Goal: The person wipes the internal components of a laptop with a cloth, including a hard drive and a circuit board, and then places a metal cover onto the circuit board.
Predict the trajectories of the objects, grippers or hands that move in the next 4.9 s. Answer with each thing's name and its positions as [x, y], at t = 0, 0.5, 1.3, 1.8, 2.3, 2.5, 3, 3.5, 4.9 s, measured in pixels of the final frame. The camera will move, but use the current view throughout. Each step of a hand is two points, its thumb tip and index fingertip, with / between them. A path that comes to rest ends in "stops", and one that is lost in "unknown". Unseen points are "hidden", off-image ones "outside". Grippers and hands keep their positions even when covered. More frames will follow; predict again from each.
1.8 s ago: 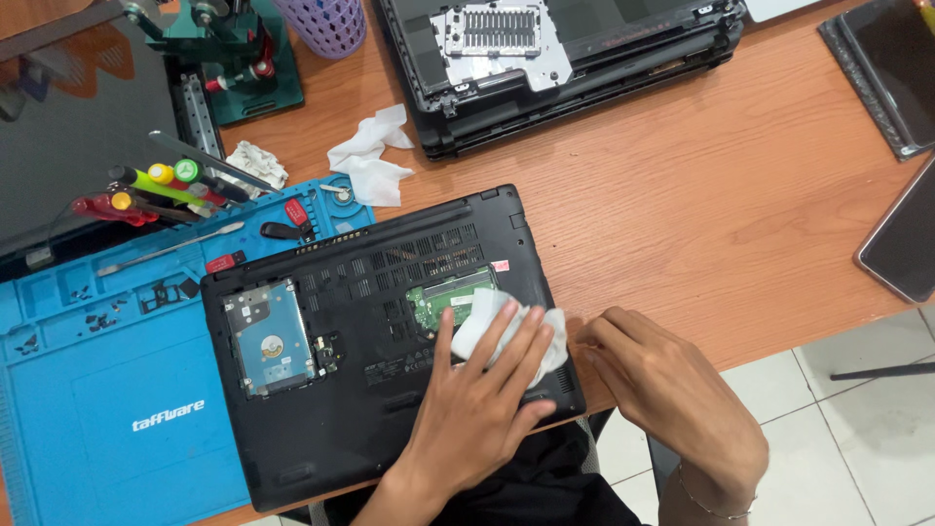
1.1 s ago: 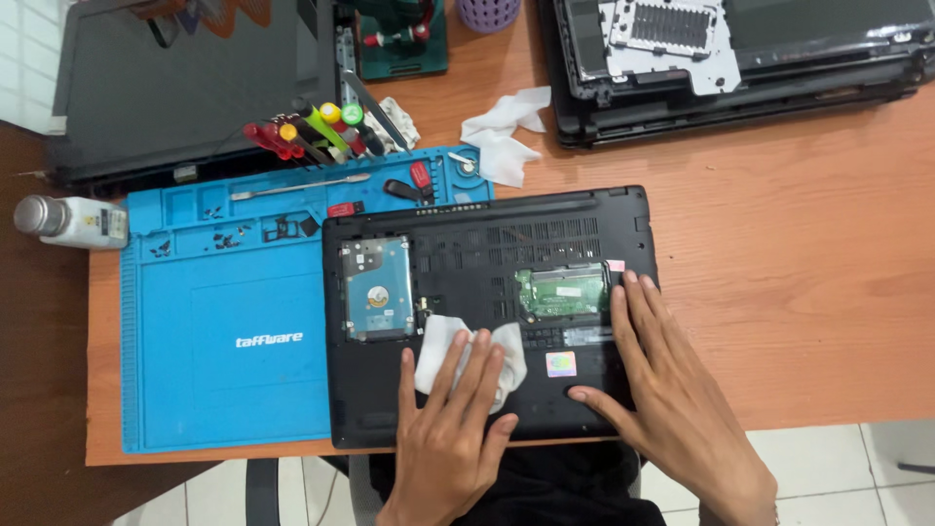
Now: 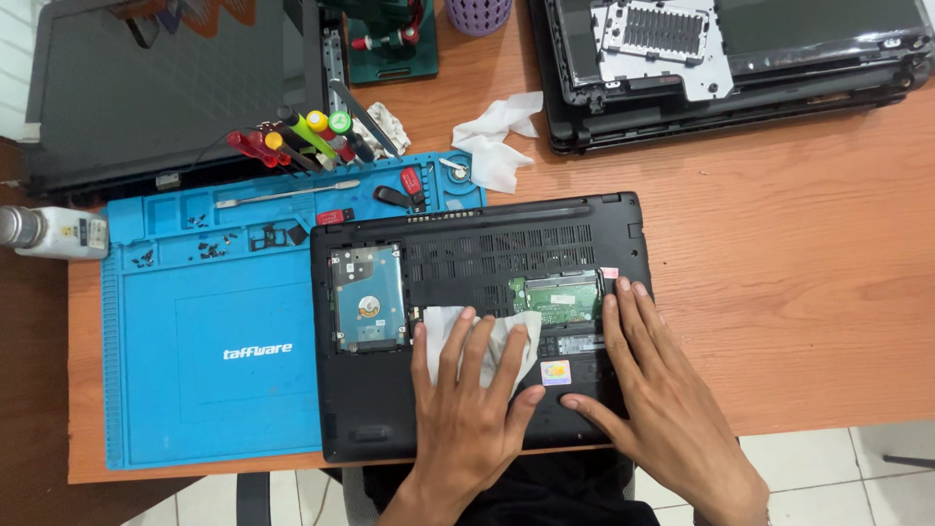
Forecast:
white cleaning cloth: [479, 345] [463, 351] [471, 345] [459, 314] [446, 296] [435, 311] [425, 341] [429, 284] [425, 276]
left hand: [546, 388]/[520, 329] [484, 376]/[476, 340] [532, 376]/[502, 306] [532, 347]/[480, 273] [527, 319]/[459, 246] [521, 340]/[438, 269] [510, 367]/[426, 300] [504, 303]/[465, 234] [504, 301]/[442, 231]
right hand: [563, 402]/[613, 300] [565, 404]/[610, 298] [565, 405]/[613, 302] [566, 410]/[609, 301] [567, 410]/[612, 304] [567, 409]/[612, 302] [571, 410]/[613, 304] [572, 409]/[614, 304] [534, 360]/[570, 259]

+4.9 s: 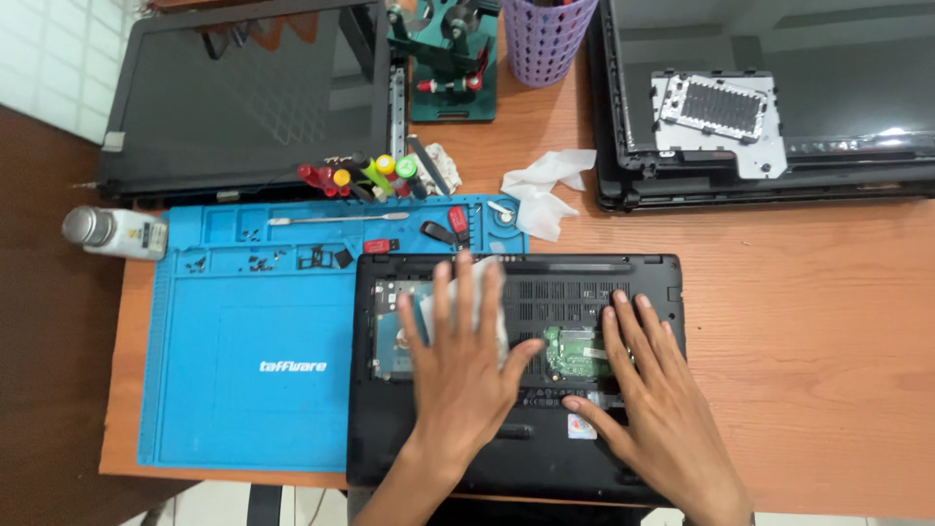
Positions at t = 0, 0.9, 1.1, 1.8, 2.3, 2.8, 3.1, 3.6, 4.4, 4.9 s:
white cleaning cloth: [467, 307] [457, 353] [453, 316] [470, 316] [487, 314] [479, 389] [446, 361] [481, 375] [483, 407] [504, 436]
left hand: [541, 341]/[489, 265] [508, 381]/[451, 310] [500, 339]/[450, 274] [527, 350]/[488, 281] [554, 352]/[520, 277] [540, 438]/[526, 364] [516, 389]/[454, 323] [547, 420]/[527, 347] [543, 465]/[526, 386] [549, 490]/[539, 415]

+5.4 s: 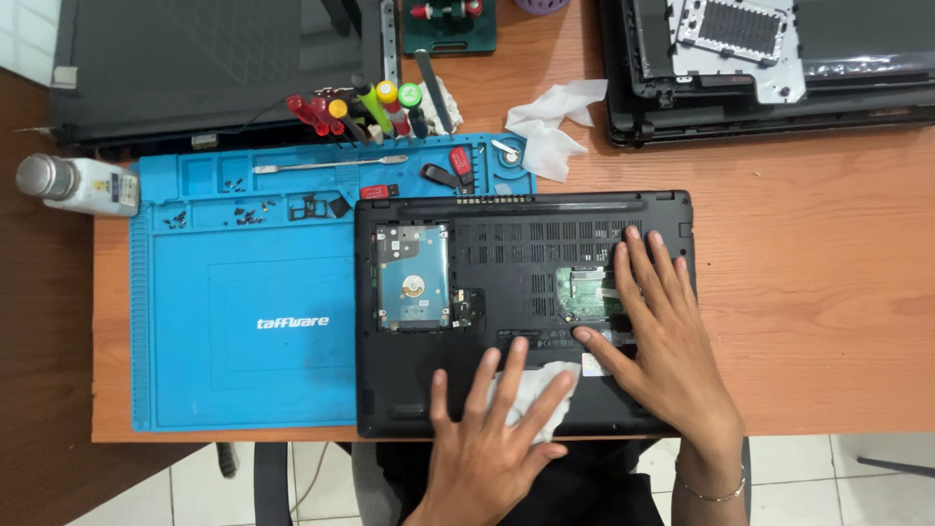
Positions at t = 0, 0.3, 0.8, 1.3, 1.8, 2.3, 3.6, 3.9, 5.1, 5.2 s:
white cleaning cloth: [529, 400] [467, 404] [516, 401] [519, 395] [539, 393] [539, 393] [603, 407] [580, 403] [415, 382] [399, 383]
left hand: [568, 449]/[567, 381] [500, 445]/[490, 379] [565, 457]/[550, 380] [542, 421]/[563, 385] [579, 420]/[581, 366] [574, 424]/[587, 383] [609, 432]/[662, 414] [588, 421]/[637, 402] [442, 390]/[408, 333] [424, 390]/[382, 334]
right hand: [575, 334]/[621, 244] [575, 333]/[621, 245] [590, 326]/[618, 246] [632, 326]/[647, 263] [660, 327]/[662, 272] [674, 328]/[673, 273] [669, 332]/[668, 280] [657, 325]/[657, 273] [514, 356]/[506, 297] [518, 355]/[507, 296]

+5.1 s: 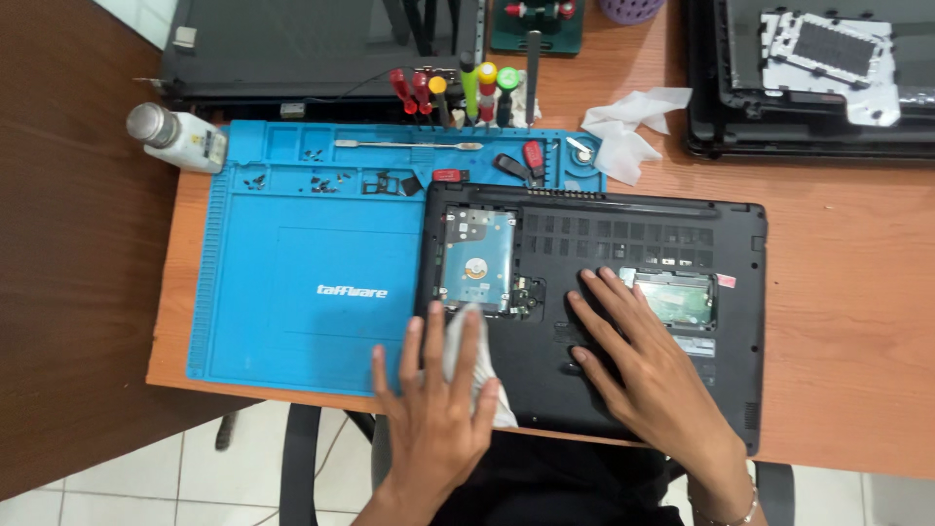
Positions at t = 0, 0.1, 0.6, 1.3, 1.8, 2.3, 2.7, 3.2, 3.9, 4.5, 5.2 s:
white cleaning cloth: [470, 367] [455, 366] [454, 366] [495, 383] [439, 367] [431, 359] [438, 314] [433, 286] [434, 260] [438, 251] [444, 242]
left hand: [494, 379]/[471, 317] [477, 377]/[445, 315] [478, 378]/[447, 314] [528, 399]/[530, 344] [462, 380]/[423, 317] [442, 371]/[410, 308] [447, 332]/[422, 267] [441, 296]/[419, 235] [437, 271]/[430, 212] [441, 262]/[437, 205] [447, 248]/[429, 193]
right hand: [574, 353]/[572, 293] [578, 352]/[573, 292] [575, 351]/[570, 292] [574, 349]/[568, 291] [562, 347]/[558, 284] [530, 329]/[540, 255] [529, 325]/[539, 248] [524, 326]/[533, 247] [522, 324]/[533, 244] [527, 319]/[531, 238] [527, 314]/[532, 233]

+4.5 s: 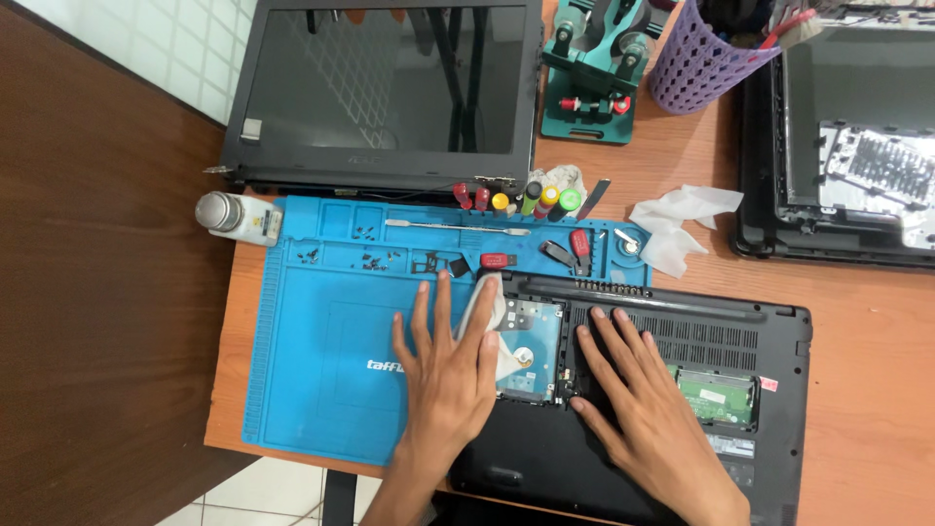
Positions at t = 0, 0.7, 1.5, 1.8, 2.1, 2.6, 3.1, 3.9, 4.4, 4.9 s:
white cleaning cloth: [488, 327] [495, 319] [502, 314] [500, 316] [526, 311] [543, 308] [527, 294] [515, 276] [516, 276] [474, 322]
left hand: [490, 338]/[489, 283] [497, 324]/[482, 270] [510, 319]/[511, 266] [500, 318]/[511, 272] [535, 320]/[547, 276] [559, 319]/[571, 276] [538, 308]/[553, 285] [505, 303]/[536, 290] [502, 295]/[534, 284] [474, 350]/[488, 320]

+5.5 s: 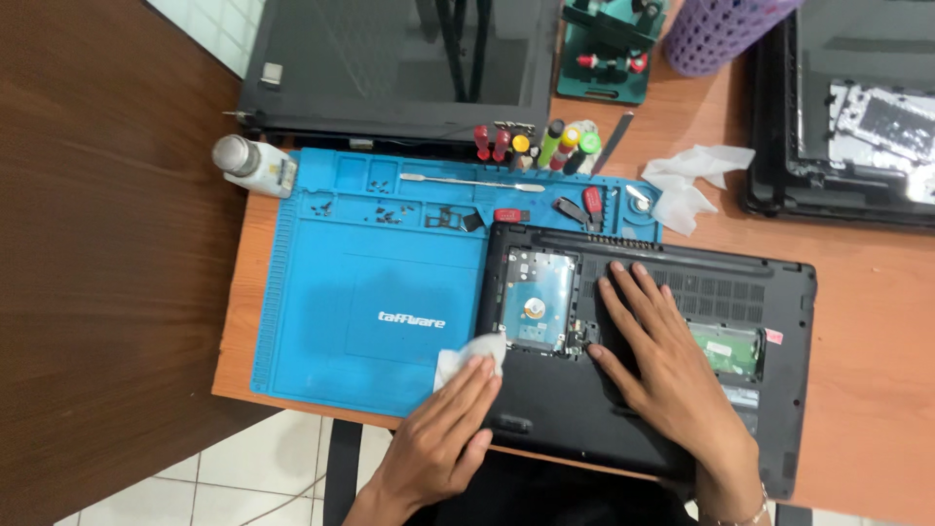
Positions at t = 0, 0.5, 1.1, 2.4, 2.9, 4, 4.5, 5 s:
white cleaning cloth: [470, 364] [469, 383] [468, 350] [475, 405] [474, 404] [496, 411] [461, 372] [461, 398]
left hand: [482, 424]/[492, 377] [490, 450]/[493, 400] [493, 414]/[479, 354] [488, 476]/[504, 439] [491, 475]/[507, 437] [515, 482]/[533, 445] [468, 440]/[488, 396] [464, 470]/[487, 425]
right hand: [593, 349]/[603, 278] [594, 347]/[604, 279] [591, 347]/[603, 279] [596, 350]/[609, 282] [608, 372]/[622, 306] [624, 394]/[639, 336] stops

